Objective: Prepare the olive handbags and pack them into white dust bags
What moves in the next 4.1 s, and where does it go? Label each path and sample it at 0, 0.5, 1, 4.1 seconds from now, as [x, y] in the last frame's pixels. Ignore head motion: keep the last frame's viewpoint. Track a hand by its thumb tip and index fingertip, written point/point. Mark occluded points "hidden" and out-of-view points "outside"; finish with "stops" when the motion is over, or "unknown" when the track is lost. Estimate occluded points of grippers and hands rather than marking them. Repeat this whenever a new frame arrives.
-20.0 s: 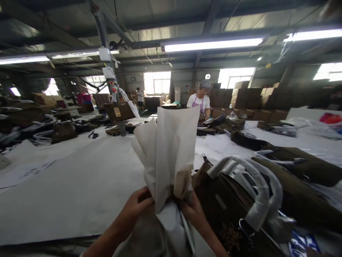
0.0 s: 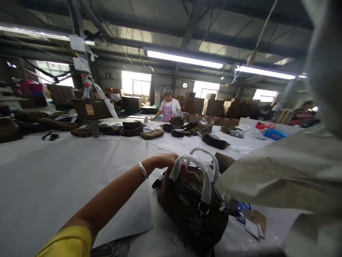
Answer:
olive handbag with wrapped handles: [191, 207] hidden hidden [176, 217]
large white stuffing paper sheet: hidden [169, 181] [181, 185] [171, 189]

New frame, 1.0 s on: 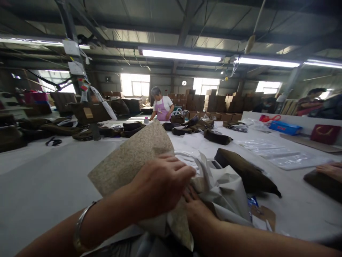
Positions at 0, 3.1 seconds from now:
large white stuffing paper sheet: [176, 182] [165, 191]
left hand: [185, 186]/[187, 188] [168, 168]/[168, 167]
right hand: [173, 221]/[164, 202] [176, 201]/[161, 179]

